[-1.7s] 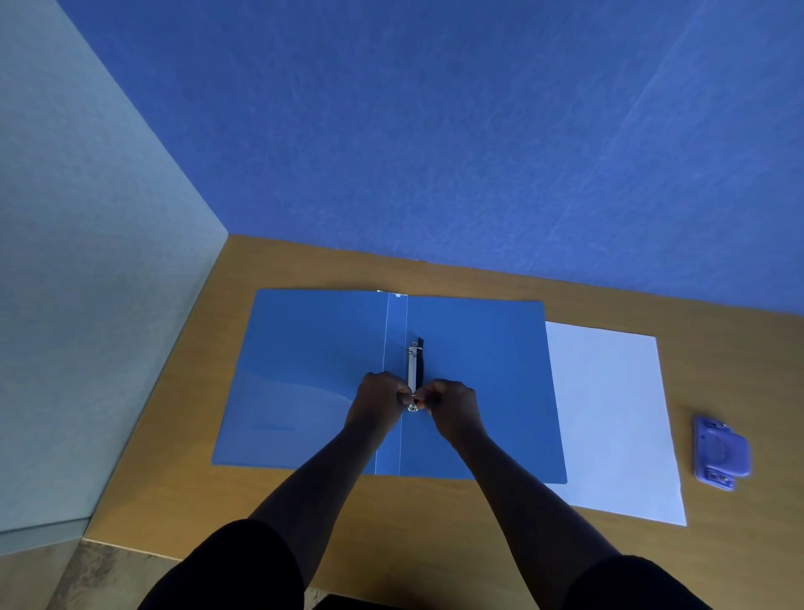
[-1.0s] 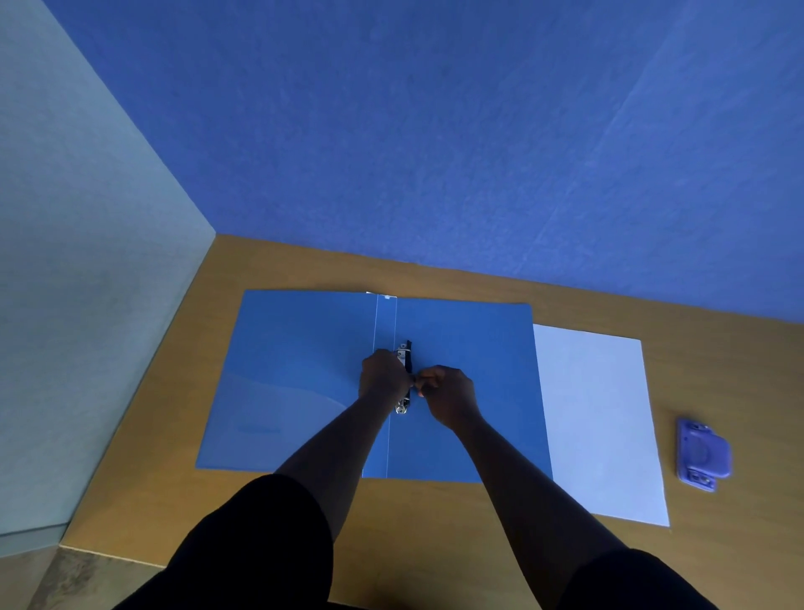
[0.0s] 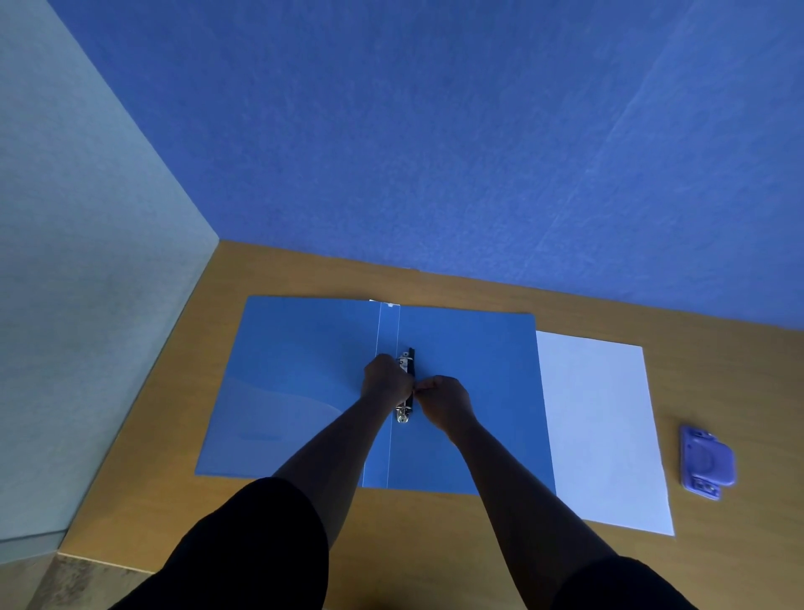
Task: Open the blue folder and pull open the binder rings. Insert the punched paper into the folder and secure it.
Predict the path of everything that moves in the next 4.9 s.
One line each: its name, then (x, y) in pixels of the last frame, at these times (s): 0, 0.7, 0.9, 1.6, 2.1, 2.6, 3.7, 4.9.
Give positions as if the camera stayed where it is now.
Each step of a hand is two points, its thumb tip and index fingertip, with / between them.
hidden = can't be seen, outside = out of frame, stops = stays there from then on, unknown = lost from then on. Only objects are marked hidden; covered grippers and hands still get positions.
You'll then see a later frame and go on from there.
stack of white punched paper: (599, 428) (599, 428) (599, 428) (599, 428) (599, 428) (599, 428) (608, 431) (703, 365)
left hand: (407, 381)/(401, 381) (417, 373)/(402, 388) (397, 379)/(395, 388) (383, 399)/(399, 401) (377, 410)/(392, 416) (383, 411)/(389, 408) (569, 450)/(584, 415) (613, 362)/(616, 358)
right hand: (422, 395)/(413, 401) (406, 389)/(416, 396) (406, 394)/(402, 397) (412, 406)/(404, 409) (422, 410)/(410, 416) (424, 409)/(413, 413) (662, 447)/(666, 442) (747, 404)/(748, 389)

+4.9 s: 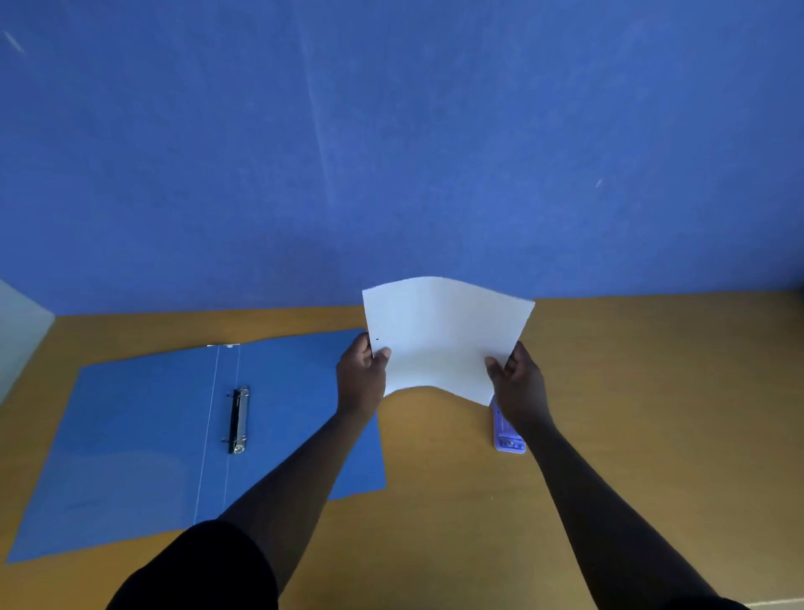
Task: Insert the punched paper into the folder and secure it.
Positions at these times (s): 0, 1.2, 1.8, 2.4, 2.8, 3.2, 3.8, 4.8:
stack of white punched paper: (442, 337) (312, 379) (281, 389) (277, 398) (275, 401) (280, 400) (280, 399) (288, 401)
left hand: (386, 352)/(387, 347) (261, 410)/(257, 416) (222, 420)/(227, 427) (234, 426)/(225, 426) (228, 430)/(221, 426) (235, 425)/(227, 424) (234, 427)/(228, 425) (233, 396)/(236, 402)
right hand: (490, 362)/(491, 350) (356, 377)/(361, 366) (326, 388)/(339, 368) (318, 394)/(330, 374) (314, 399)/(326, 379) (316, 399)/(329, 376) (316, 399)/(327, 377) (326, 402)/(338, 382)

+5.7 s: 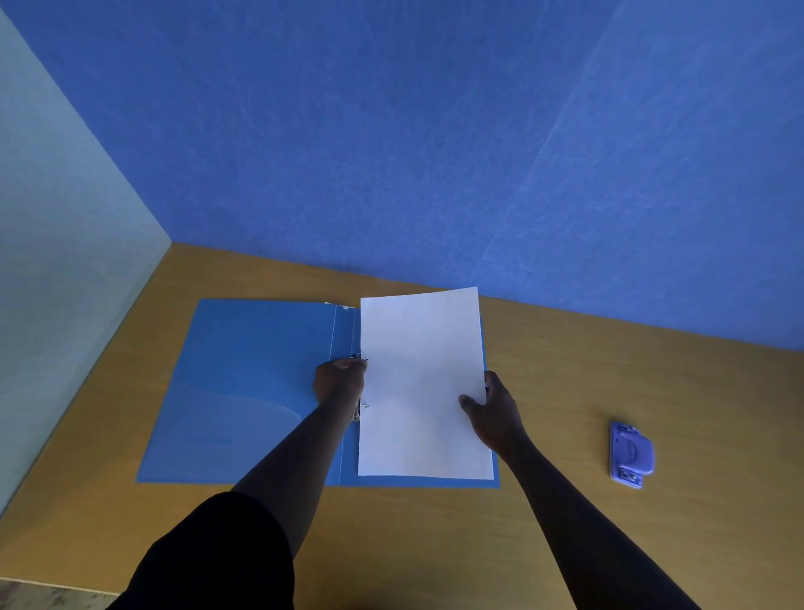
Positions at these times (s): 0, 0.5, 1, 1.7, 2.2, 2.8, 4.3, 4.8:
left hand: (364, 361)/(364, 368) (359, 356)/(364, 355) (363, 350)/(364, 356) (335, 391)/(339, 390) (341, 388)/(341, 392) (348, 409)/(347, 407) (350, 407)/(356, 410) (347, 388)/(340, 389)
right hand: (461, 395)/(472, 378) (461, 393)/(472, 375) (463, 396)/(473, 380) (456, 398)/(458, 381) (386, 408)/(372, 393) (383, 409)/(368, 413) (377, 409)/(362, 413) (373, 387)/(373, 375)

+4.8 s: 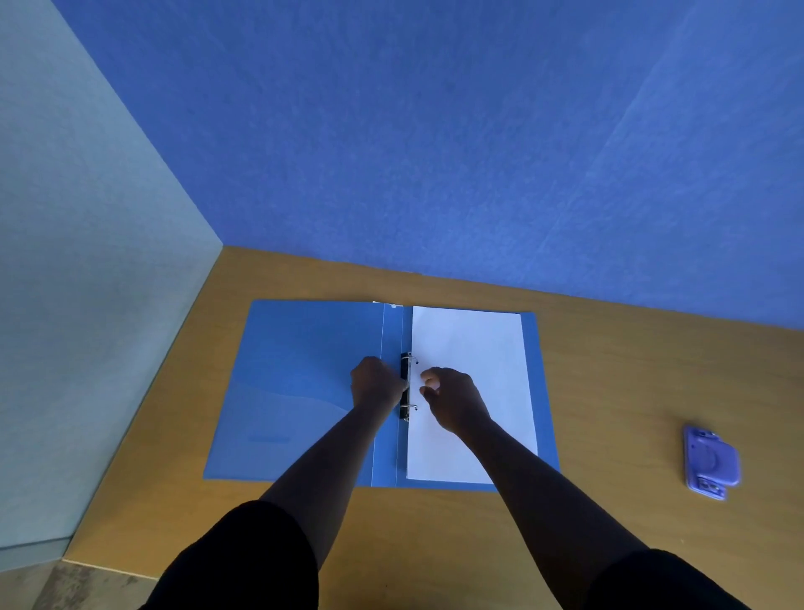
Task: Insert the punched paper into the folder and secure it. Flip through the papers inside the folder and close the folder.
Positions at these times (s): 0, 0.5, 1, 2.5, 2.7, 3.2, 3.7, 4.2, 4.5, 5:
stack of white punched paper: (470, 392) (470, 392) (470, 392) (470, 392) (470, 392) (473, 396) (473, 400) (438, 394) (436, 393) (450, 396)
left hand: (399, 388)/(392, 390) (415, 382)/(396, 380) (412, 372)/(412, 378) (407, 404)/(416, 387) (429, 468)/(437, 426) (469, 432)/(468, 409) (470, 393)/(457, 383) (349, 392)/(355, 358) (350, 391)/(363, 377) (381, 386)/(399, 383)
right hand: (426, 388)/(424, 375) (420, 390)/(415, 378) (432, 384)/(420, 389) (483, 402)/(488, 382) (518, 428)/(539, 417) (531, 437)/(531, 427) (487, 425)/(488, 426) (525, 446)/(539, 444) (513, 449)/(539, 441) (538, 444)/(535, 435)

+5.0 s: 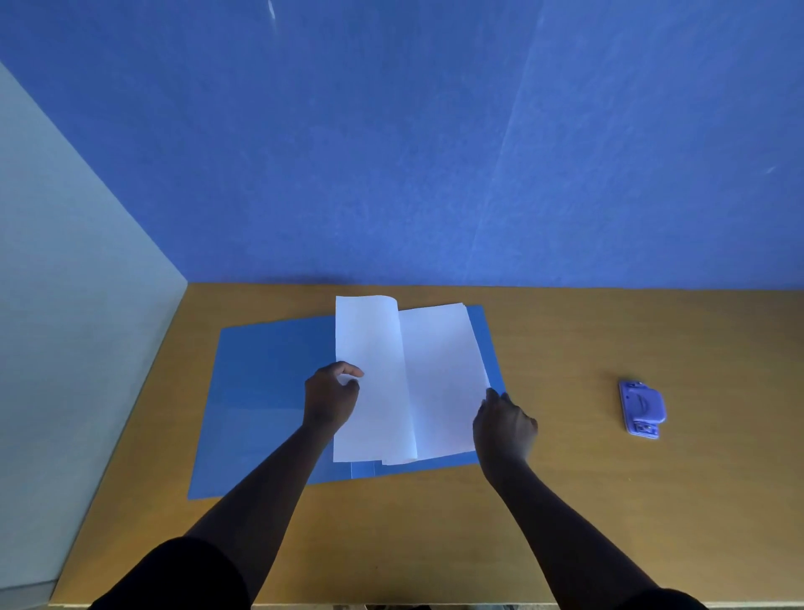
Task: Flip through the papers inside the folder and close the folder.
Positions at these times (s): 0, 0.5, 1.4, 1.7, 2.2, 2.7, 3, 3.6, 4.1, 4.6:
stack of white punched paper: (411, 382) (416, 382) (407, 384) (409, 384) (410, 385) (401, 385) (401, 384) (401, 384) (377, 379) (364, 378)
left hand: (348, 383)/(363, 377) (384, 364)/(370, 399) (351, 386)/(334, 395) (357, 384)/(342, 350) (369, 361)/(357, 396) (346, 385)/(330, 392) (343, 384)/(324, 391) (348, 387)/(338, 374) (361, 375)/(357, 388) (345, 382)/(333, 394)
right hand: (493, 412)/(490, 406) (402, 417)/(390, 394) (482, 418)/(491, 409) (486, 407)/(489, 397) (373, 413)/(373, 407) (467, 408)/(482, 396) (477, 426)/(490, 421) (470, 402)/(485, 403) (373, 400)/(384, 393) (351, 407)/(354, 411)

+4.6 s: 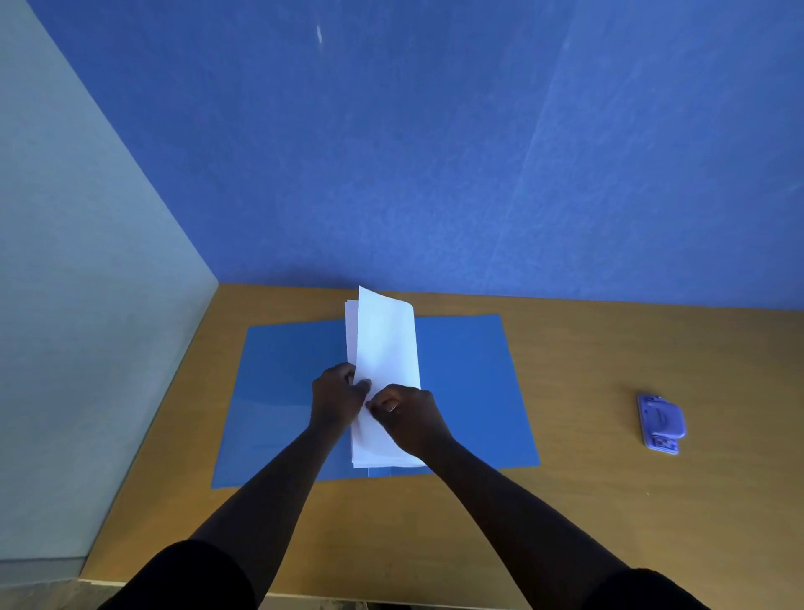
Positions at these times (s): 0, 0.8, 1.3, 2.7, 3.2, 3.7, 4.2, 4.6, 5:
blue ring binder folder: (377, 396) (377, 396) (377, 396) (377, 396) (377, 396) (371, 392) (367, 386) (415, 376) (461, 369)
stack of white punched paper: (386, 377) (417, 377) (438, 383) (451, 387) stops
left hand: (367, 381)/(356, 391) (403, 369)/(391, 363) (390, 371)/(385, 371) (409, 426)/(413, 384) (327, 423)/(313, 414) (276, 452)/(246, 489) (292, 445)/(269, 430) (397, 437)/(383, 389) (466, 450)/(471, 399)
right hand: (373, 404)/(375, 408) (446, 361)/(458, 353) (492, 364)/(495, 365) (466, 425)/(458, 387) (384, 459)/(375, 422) (358, 451)/(355, 409) (358, 405)/(361, 383) (422, 304)/(410, 317) (516, 316)/(512, 351)

